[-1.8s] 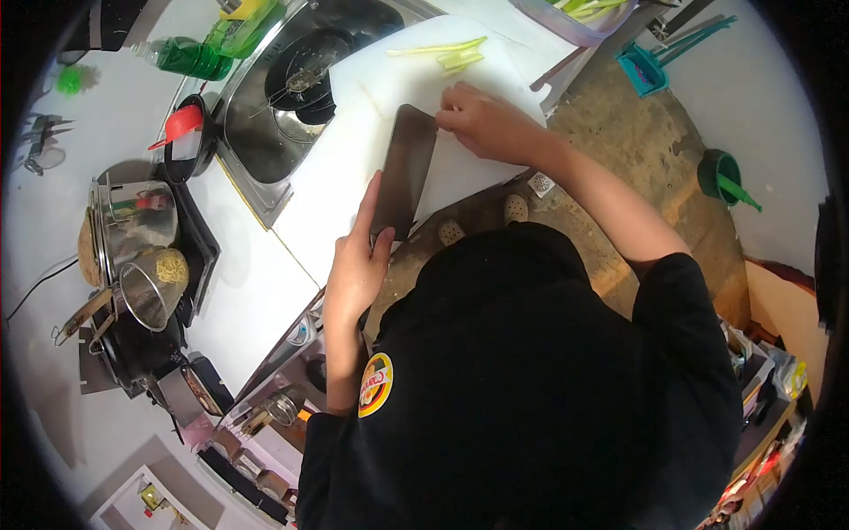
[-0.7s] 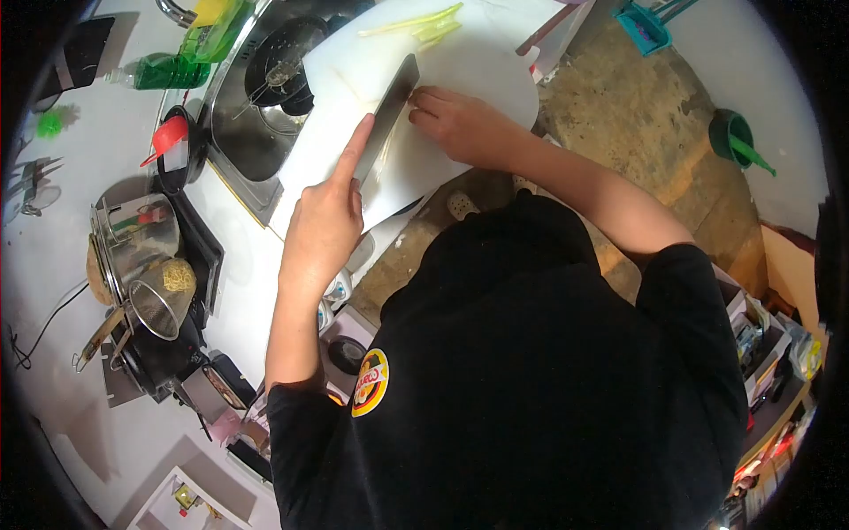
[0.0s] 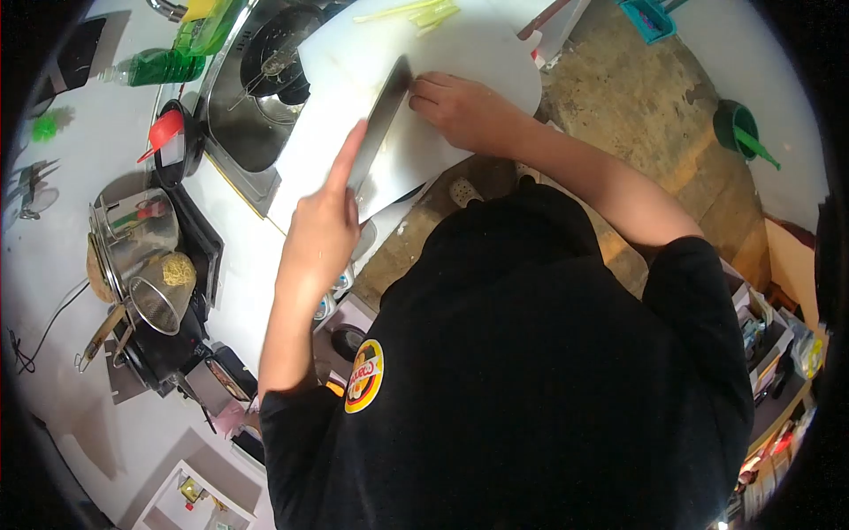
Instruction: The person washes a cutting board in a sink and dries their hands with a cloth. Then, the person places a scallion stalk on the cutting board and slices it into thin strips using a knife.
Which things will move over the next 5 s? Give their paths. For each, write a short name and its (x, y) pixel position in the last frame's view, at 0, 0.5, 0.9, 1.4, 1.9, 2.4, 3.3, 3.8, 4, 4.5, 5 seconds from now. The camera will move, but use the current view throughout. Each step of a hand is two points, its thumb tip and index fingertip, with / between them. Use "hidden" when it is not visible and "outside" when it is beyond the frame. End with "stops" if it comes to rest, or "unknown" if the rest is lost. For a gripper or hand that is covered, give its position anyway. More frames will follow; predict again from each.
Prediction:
steel cleaver: (381, 119) (390, 109) (400, 94) (398, 96) (398, 99) (394, 104) (383, 141) (388, 136) (404, 111) (407, 107) (407, 104)
short pale scallion piece: (406, 95) (386, 93) (387, 91) (385, 90) (381, 91) (373, 95) stops
left hand: (349, 201)/(355, 127) (352, 195)/(364, 122) (357, 188)/(371, 109) (358, 187)/(371, 111) (362, 186)/(369, 113) (363, 189)/(365, 117) (362, 220)/(355, 149) (370, 216)/(358, 145) (379, 195)/(375, 125) (384, 191)/(380, 121) (387, 189)/(378, 119)
right hand: (438, 116)/(417, 102) (436, 114)/(416, 100) (436, 113)/(417, 98) (440, 113)/(420, 97) (441, 113)/(423, 100) (444, 107)/(423, 97) (435, 105)/(428, 99) (441, 106)/(433, 101) (444, 108)/(433, 101) stops

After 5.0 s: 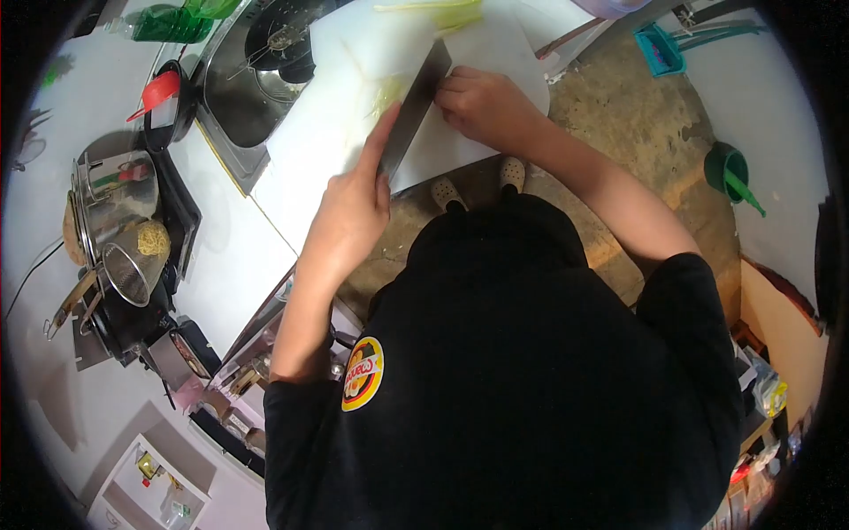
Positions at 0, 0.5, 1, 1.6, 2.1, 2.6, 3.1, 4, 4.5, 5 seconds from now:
steel cleaver: (417, 105) (430, 109) (330, 122) (339, 139) (372, 117) (376, 131) (372, 128) (378, 125) (344, 163) (358, 153)
short pale scallion piece: (385, 95) (352, 103) stops
short yellow-green scallion piece: (458, 16) (458, 16) (446, 17) (410, 107) (406, 103) (410, 105) stops
left hand: (381, 188)/(385, 115) (399, 185)/(387, 110) (338, 186)/(309, 127) (334, 207)/(312, 145) (339, 190)/(343, 118) (349, 203)/(346, 133) (344, 199)/(340, 131) (337, 196)/(347, 130) (290, 230)/(322, 162) (307, 225)/(330, 159)
right hand: (452, 109)/(447, 104) (474, 5)/(461, 0) (467, 19)/(460, 14) (444, 117)/(428, 113) (426, 134)/(410, 118) (423, 117)/(409, 102) (434, 129)/(418, 120) (436, 129)/(422, 113) stops

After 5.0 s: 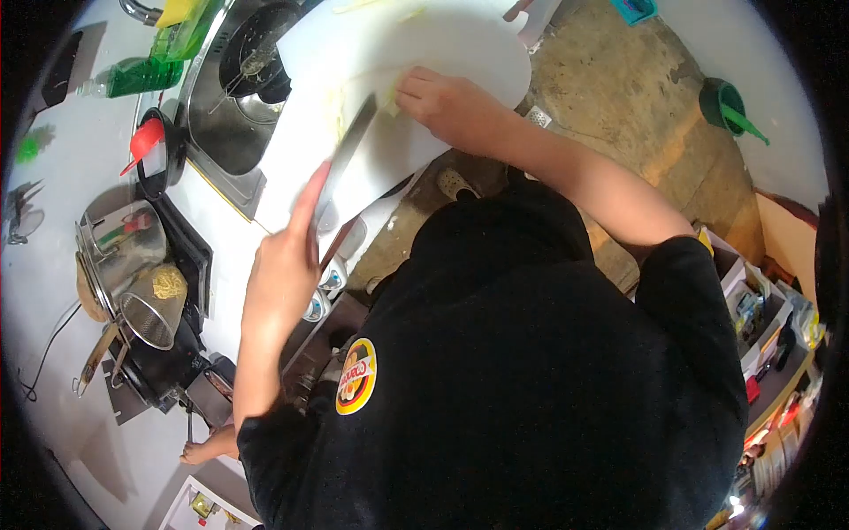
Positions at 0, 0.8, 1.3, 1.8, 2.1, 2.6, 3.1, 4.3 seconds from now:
steel cleaver: (346, 150) (370, 116) (358, 76) (351, 144) (371, 106) (369, 109) (372, 106) (359, 158)
left hand: (310, 233)/(319, 162) (334, 190)/(347, 127) (342, 151)/(340, 86) (319, 222)/(328, 161) (329, 189)/(339, 121) (326, 191)/(336, 123) (326, 187)/(339, 118) (329, 230)/(330, 163)

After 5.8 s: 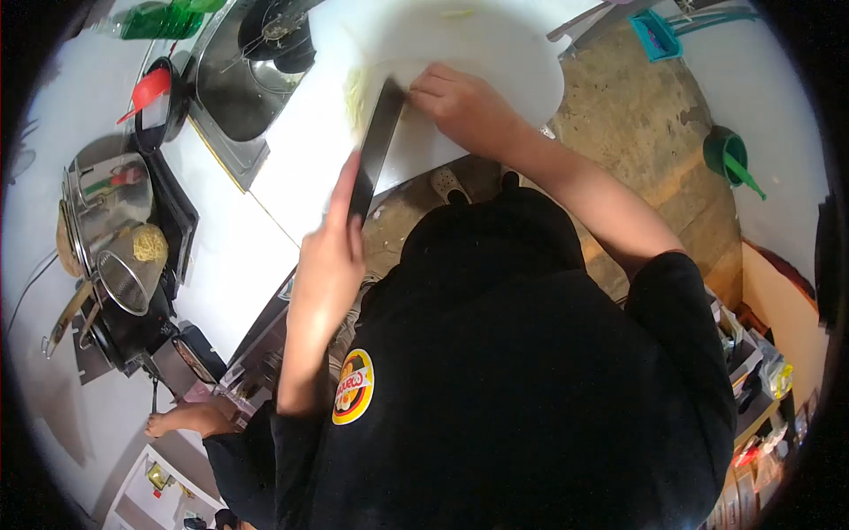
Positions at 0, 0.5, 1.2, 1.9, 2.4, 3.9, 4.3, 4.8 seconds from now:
steel cleaver: (377, 146) (383, 123) (372, 173) (383, 118) (372, 184) (412, 49) (357, 121) (387, 114)
left hand: (355, 222)/(350, 153) (356, 202)/(354, 131) (350, 253)/(343, 180) (353, 193)/(353, 119) (350, 257)/(344, 186) (398, 103)/(384, 42) (351, 191)/(335, 129) (371, 184)/(360, 120)

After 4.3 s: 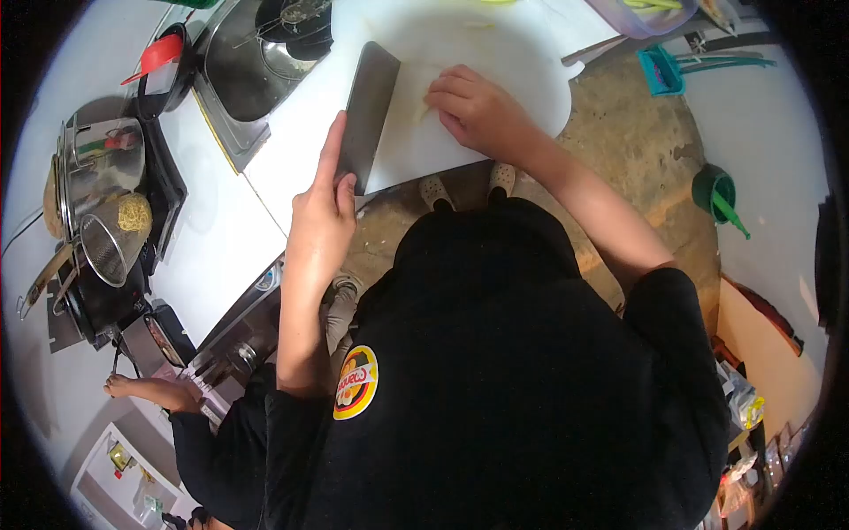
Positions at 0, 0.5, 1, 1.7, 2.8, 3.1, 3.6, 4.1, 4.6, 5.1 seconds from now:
steel cleaver: (367, 115) (399, 113) (429, 53) (430, 52) (409, 102) (430, 50) (379, 101) (413, 44) (366, 103) (389, 94)
short yellow-green scallion piece: (426, 110) (425, 109) hidden hidden (432, 108) (425, 109) (414, 112) (407, 115) stops
left hand: (350, 185)/(344, 120) (372, 180)/(371, 115) (402, 113)/(405, 46) (410, 107)/(408, 40) (386, 164)/(380, 94) (417, 95)/(409, 29) (365, 174)/(351, 108) (399, 104)/(389, 38) (352, 171)/(336, 107) (372, 154)/(367, 89)
right hand: (444, 110)/(434, 102) (452, 103)/(432, 97) (449, 104)/(434, 100) (451, 104)/(435, 98) (447, 102)/(435, 98) (448, 107)/(437, 100) (434, 105)/(423, 103) (436, 104)/(424, 99) (419, 117)/(411, 112) (417, 117)/(409, 112)

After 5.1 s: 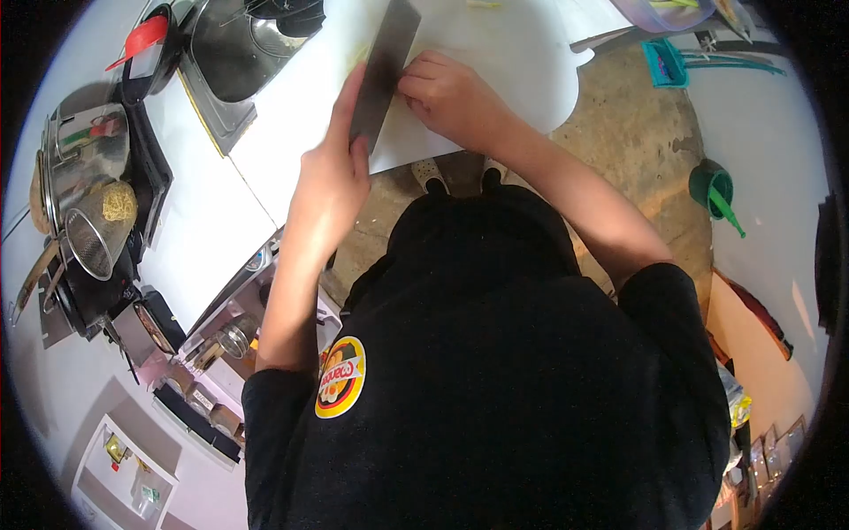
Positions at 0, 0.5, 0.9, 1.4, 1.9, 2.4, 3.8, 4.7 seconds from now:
steel cleaver: (383, 73) (376, 87) (394, 33) (403, 31) (404, 34) (353, 99) (386, 79) (413, 22)
left hand: (363, 137)/(359, 68) (351, 155)/(342, 83) (370, 82)/(366, 11) (376, 85)/(369, 19) (381, 102)/(370, 33) (333, 171)/(316, 111) (351, 149)/(351, 76) (387, 87)/(382, 16)

